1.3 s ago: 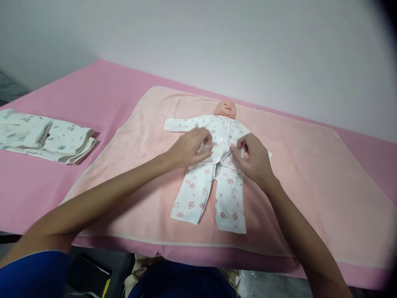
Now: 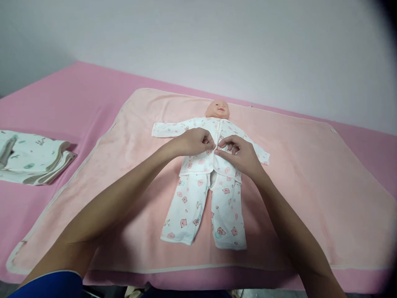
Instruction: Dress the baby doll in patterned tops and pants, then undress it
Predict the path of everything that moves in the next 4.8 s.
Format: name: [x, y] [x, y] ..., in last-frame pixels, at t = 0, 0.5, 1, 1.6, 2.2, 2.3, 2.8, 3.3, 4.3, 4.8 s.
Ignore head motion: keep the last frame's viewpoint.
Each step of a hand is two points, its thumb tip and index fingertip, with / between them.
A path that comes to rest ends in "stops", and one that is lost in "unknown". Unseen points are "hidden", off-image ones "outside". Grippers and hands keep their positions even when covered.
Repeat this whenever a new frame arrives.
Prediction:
left hand: [213, 149]/[209, 151] [212, 148]/[210, 150] [214, 146]/[214, 147] [219, 145]/[214, 150] [218, 145]/[210, 147] [216, 146]/[212, 146] [182, 171]/[184, 167] [201, 140]/[198, 138] [218, 133]/[214, 137] [217, 134]/[210, 137]
right hand: [216, 151]/[219, 147] [218, 150]/[218, 149] [218, 150]/[221, 147] [217, 148]/[222, 146] [217, 149]/[223, 147] [219, 150]/[223, 146] [236, 182]/[240, 181] [236, 161]/[235, 159] [221, 135]/[222, 130] [219, 135]/[224, 130]

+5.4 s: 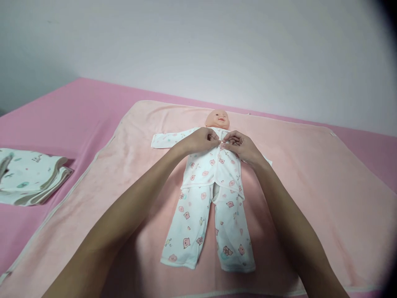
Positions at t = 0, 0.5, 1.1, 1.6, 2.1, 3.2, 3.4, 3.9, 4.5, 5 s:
left hand: [219, 144]/[215, 146] [217, 131]/[219, 127] [219, 128]/[221, 130] [217, 134]/[216, 129] [217, 134]/[214, 128] [218, 132]/[214, 130] [217, 135]/[214, 129] [216, 135]/[212, 131] [216, 131]/[212, 128] [162, 138]/[152, 141]
right hand: [220, 147]/[225, 141] [223, 134]/[221, 129] [220, 130]/[222, 129] [221, 135]/[219, 132] [220, 134]/[219, 131] [222, 132]/[227, 130] [222, 132]/[226, 132] [222, 132]/[222, 132] [220, 131]/[220, 132] [265, 155]/[270, 161]

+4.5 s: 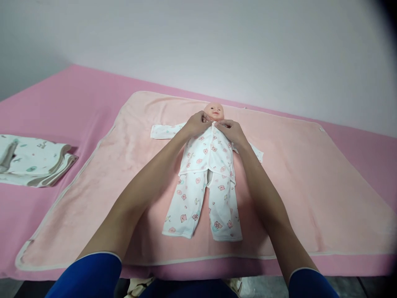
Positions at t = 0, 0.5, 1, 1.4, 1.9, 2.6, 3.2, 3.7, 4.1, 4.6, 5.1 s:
left hand: [212, 124]/[208, 121] [161, 129]/[151, 132] unknown
right hand: [215, 124]/[215, 125] [257, 148]/[261, 153] [253, 142]/[254, 143] [213, 148]/[214, 150] [213, 148]/[215, 150] [215, 133]/[219, 136] [214, 135]/[219, 137] [216, 123]/[218, 125] [214, 124]/[218, 127] [221, 150]/[224, 145] [224, 158]/[224, 161]

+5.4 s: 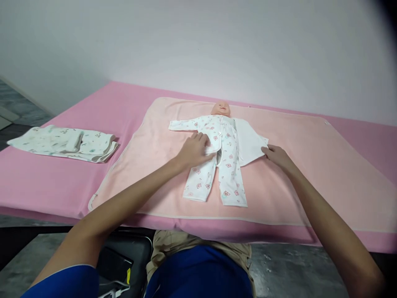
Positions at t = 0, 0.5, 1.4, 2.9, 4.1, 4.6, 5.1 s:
white baby top with pink pattern: [218, 134] [217, 129] [197, 149] stops
white baby pants with pink pattern: [217, 166] [217, 166] [216, 167] [218, 180] hidden hidden hidden
left hand: [212, 150]/[207, 146] [193, 128]/[190, 136] [218, 136]/[210, 132] [210, 193]/[202, 170] [269, 117]/[239, 125] [282, 101]/[230, 78] unknown
right hand: [262, 148]/[266, 155] [247, 143]/[249, 142] [225, 138]/[232, 137] [230, 198]/[233, 173] outside/[393, 136] unknown

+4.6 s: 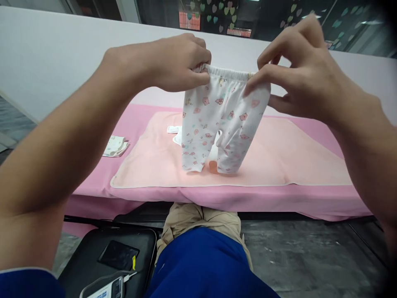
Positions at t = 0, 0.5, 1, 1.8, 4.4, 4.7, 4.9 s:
white baby pants with pink pattern: [220, 120] [220, 164] [222, 130] [224, 120] [64, 165] [65, 168] [70, 170]
right hand: [247, 111]/[244, 92] [238, 107]/[243, 101] [234, 105]/[241, 90] [225, 77]/[234, 62] [96, 171]/[117, 175] [103, 169]/[105, 162] [111, 191]/[106, 182]

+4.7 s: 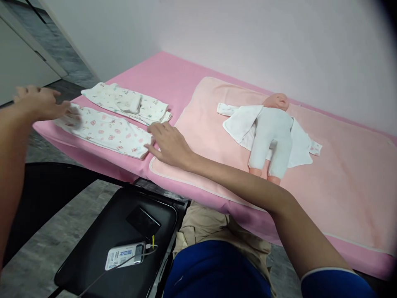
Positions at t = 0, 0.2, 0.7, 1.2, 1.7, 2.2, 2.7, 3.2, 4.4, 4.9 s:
baby doll with white cloth body: [274, 128] [274, 128] [274, 129] [269, 127] [278, 127] [278, 125] [282, 122] [271, 124] [326, 131] outside
white baby top with pink pattern: [266, 132] [266, 132] [266, 132] [274, 128] [270, 127] [271, 127] [269, 130] [265, 134] [269, 135] [269, 135]
white baby pants with pink pattern: [104, 132] [108, 132] [153, 132] stops
left hand: [82, 101]/[66, 91] [92, 105]/[64, 98] [226, 102]/[217, 89] [249, 115]/[251, 107] [244, 109]/[248, 106] [260, 111]/[252, 115] [295, 123]/[296, 117] [286, 127]/[289, 117] [287, 116]/[280, 110] [357, 152]/[346, 148]
right hand: [144, 145]/[146, 133] [150, 173]/[144, 158] [267, 115]/[267, 109] [258, 115]/[256, 107] [266, 113]/[271, 107] [264, 113]/[268, 105] [293, 128]/[289, 121] [297, 135]/[295, 130] [360, 135]/[357, 135] outside

